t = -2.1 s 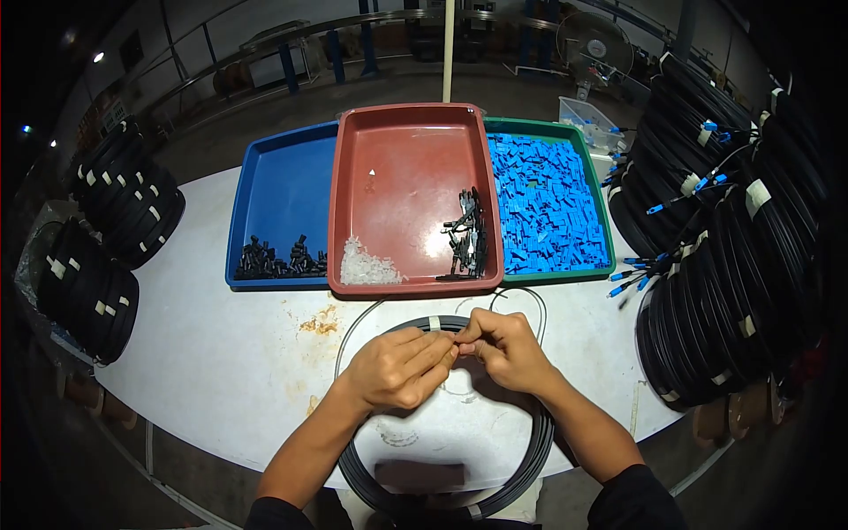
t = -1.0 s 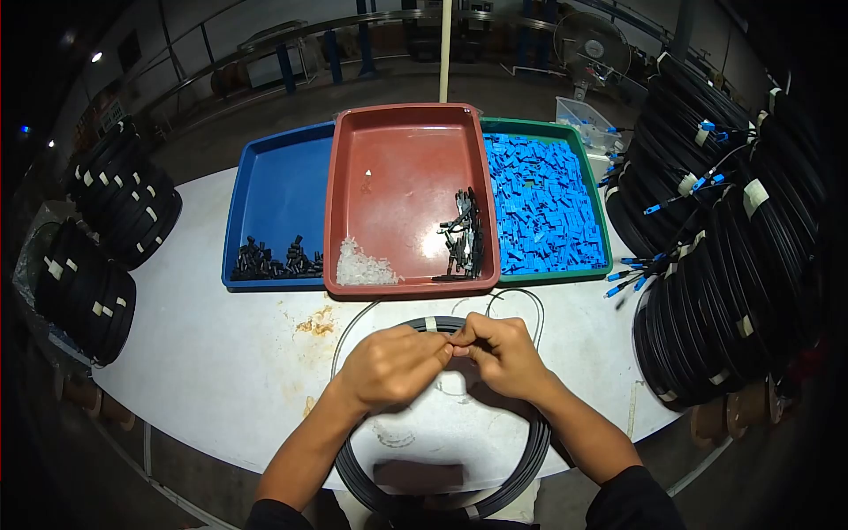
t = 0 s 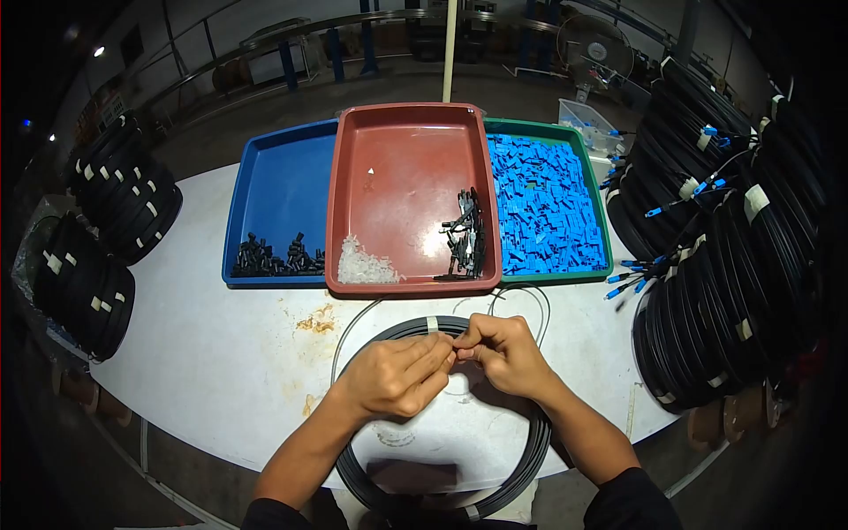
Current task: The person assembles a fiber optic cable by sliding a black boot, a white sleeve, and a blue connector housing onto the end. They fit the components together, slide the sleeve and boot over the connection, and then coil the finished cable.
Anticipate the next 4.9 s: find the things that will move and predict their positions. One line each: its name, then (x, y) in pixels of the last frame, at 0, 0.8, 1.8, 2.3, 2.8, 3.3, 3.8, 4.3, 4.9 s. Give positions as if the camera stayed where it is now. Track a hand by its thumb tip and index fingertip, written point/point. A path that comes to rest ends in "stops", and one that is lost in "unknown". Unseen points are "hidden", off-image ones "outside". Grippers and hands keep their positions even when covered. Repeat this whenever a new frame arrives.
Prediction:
right hand: (469, 347)/(468, 347) (457, 345)/(459, 344) (476, 344)/(467, 344) (465, 348)/(463, 341) (469, 343)/(465, 343) (472, 344)/(467, 343) (472, 345)/(465, 345) (469, 352)/(466, 335) (473, 350)/(457, 331)

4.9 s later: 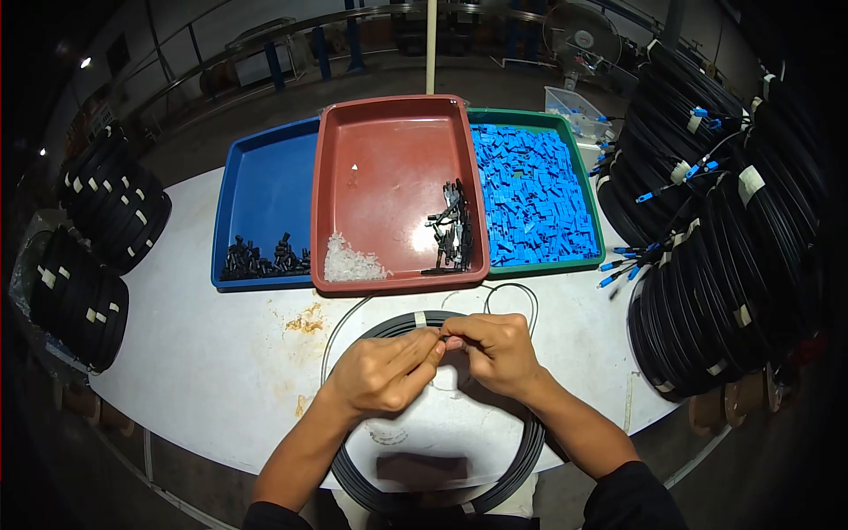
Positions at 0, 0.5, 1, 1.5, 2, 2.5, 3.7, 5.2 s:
left hand: (433, 351)/(437, 339) (434, 354)/(437, 344) (436, 353)/(433, 341) (432, 343)/(431, 333) (426, 349)/(431, 342) (435, 344)/(436, 332) (436, 348)/(433, 342) (432, 341)/(413, 286)

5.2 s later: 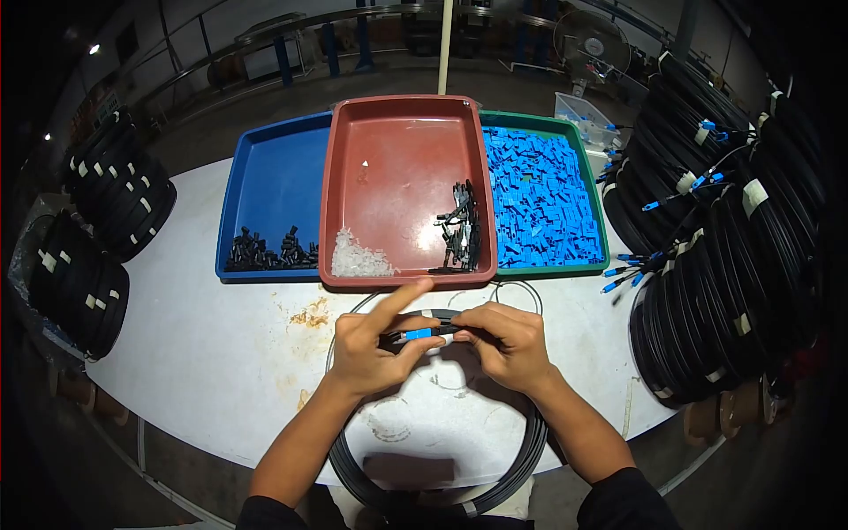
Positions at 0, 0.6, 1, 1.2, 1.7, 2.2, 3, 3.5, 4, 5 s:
coil of black fiber cable: (437, 415) (438, 414) (437, 414) (438, 414) (440, 415) (432, 421) (430, 421) (431, 420) (412, 427) (519, 376)
blue connector housing: (417, 334) (421, 336) (421, 337) (421, 336) (413, 333) (372, 315) (319, 337) (318, 330) (446, 231) (675, 276)
left hand: (441, 339)/(426, 283) (443, 345)/(430, 281) (440, 342)/(434, 299) (440, 343)/(432, 295) (432, 338)/(425, 291) (380, 328)/(377, 291) (307, 266)/(313, 267) (275, 256)/(291, 260) (353, 287)/(359, 299) (423, 344)/(418, 262)
right hand: (460, 332)/(458, 321) (458, 336)/(456, 325) (456, 336)/(452, 324) (460, 334)/(458, 324) (456, 336)/(452, 316) (463, 322)/(451, 309) (376, 358)/(368, 308) (373, 348)/(387, 310) (432, 287)/(416, 244) (572, 277)/(588, 227)

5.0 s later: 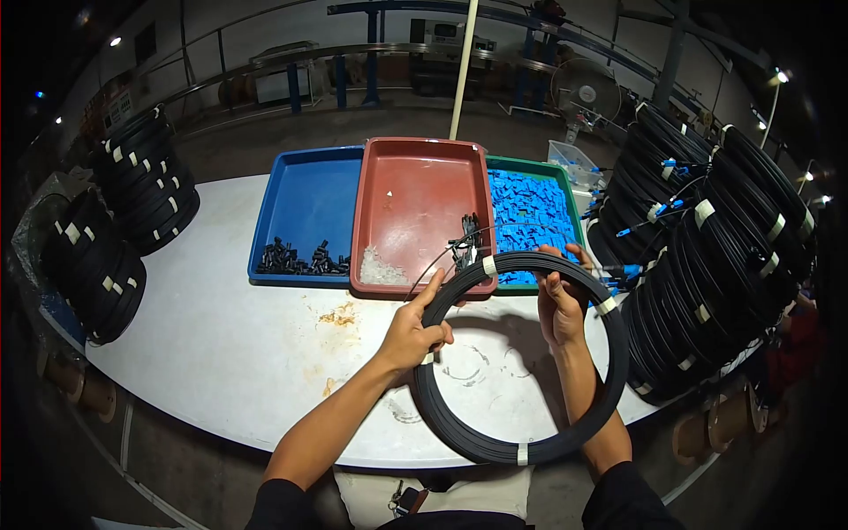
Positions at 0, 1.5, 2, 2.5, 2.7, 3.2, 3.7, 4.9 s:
coil of black fiber cable: (519, 358) (428, 402) (428, 402) (421, 403) (419, 403) (401, 386) (394, 375) (395, 373)
blue connector housing: (632, 270) hidden hidden hidden hidden (546, 351) stops
left hand: (441, 335)/(438, 271) (376, 343)/(408, 300) (388, 345)/(399, 300) (390, 340)/(398, 313) (395, 339)/(399, 316) (339, 321)/(338, 306) (270, 254)/(272, 248) (283, 253)/(284, 246)
right hand: (557, 276)/(569, 244) (511, 302)/(517, 292) (466, 305)/(473, 297) (398, 273)/(399, 268) (373, 268)/(377, 268) (367, 274)/(370, 275) (364, 292)/(367, 288) (355, 313)/(358, 307)

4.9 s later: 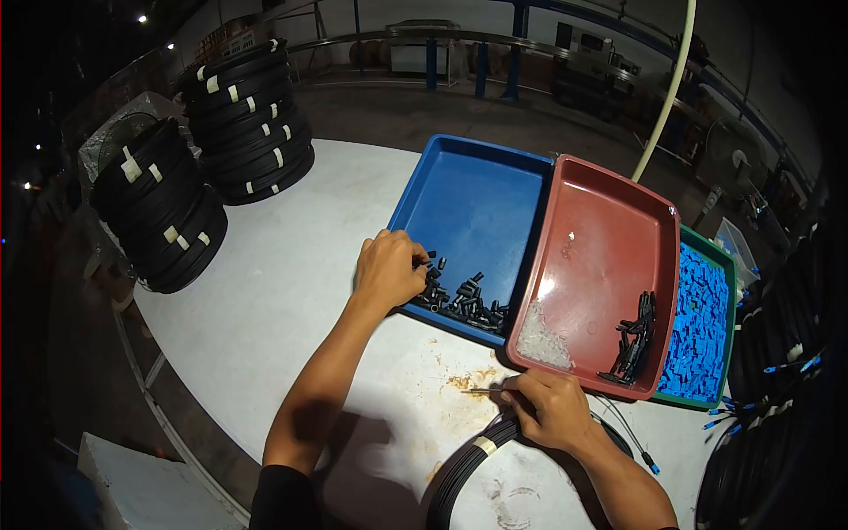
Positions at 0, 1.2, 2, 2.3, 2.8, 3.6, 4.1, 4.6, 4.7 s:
coil of black fiber cable: (527, 488) (547, 511) (560, 511) stops
short black boot: (429, 261) (583, 367) (593, 405) (591, 407) (591, 410) (593, 418) (600, 427) (595, 416) (599, 425)
left hand: (417, 270)/(420, 261) (579, 376)/(582, 361) (584, 411)/(593, 399) (583, 412)/(591, 400) (584, 416)/(590, 404) (584, 423)/(592, 411) (588, 435)/(598, 424) (583, 422)/(590, 410) (588, 425)/(597, 414)
right hand: (504, 397)/(509, 390) (620, 396)/(619, 397) (624, 413)/(626, 414) (625, 416)/(628, 417) (625, 420)/(628, 422) (618, 424)/(621, 424) stops

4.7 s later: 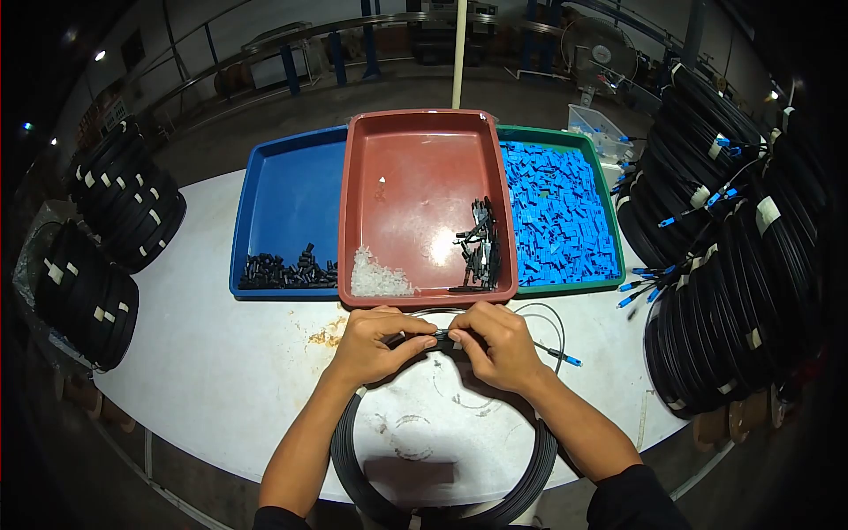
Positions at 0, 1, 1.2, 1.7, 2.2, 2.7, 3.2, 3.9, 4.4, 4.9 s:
coil of black fiber cable: (444, 429) (456, 436) (457, 431) (457, 409) (455, 424) (452, 436) stops
black connector body: hidden hidden hidden (472, 259) (442, 250) (427, 301) (418, 321) (426, 325) (429, 332) (430, 333)
left hand: (429, 339)/(431, 325) (436, 310)/(436, 299) (458, 272)/(455, 261) (481, 267)/(477, 250) (449, 247)/(439, 234) (432, 312)/(429, 282) (436, 325)/(434, 303) (438, 333)/(423, 299) (442, 339)/(427, 305) (444, 341)/(426, 307)
right hand: (456, 332)/(459, 332) (471, 332)/(470, 321) (472, 337)/(468, 327) (473, 335)/(469, 326) (473, 330)/(472, 322) (468, 341)/(464, 332) (465, 348)/(457, 338) (472, 335)/(465, 323) (465, 341)/(462, 328) (461, 344)/(459, 330)

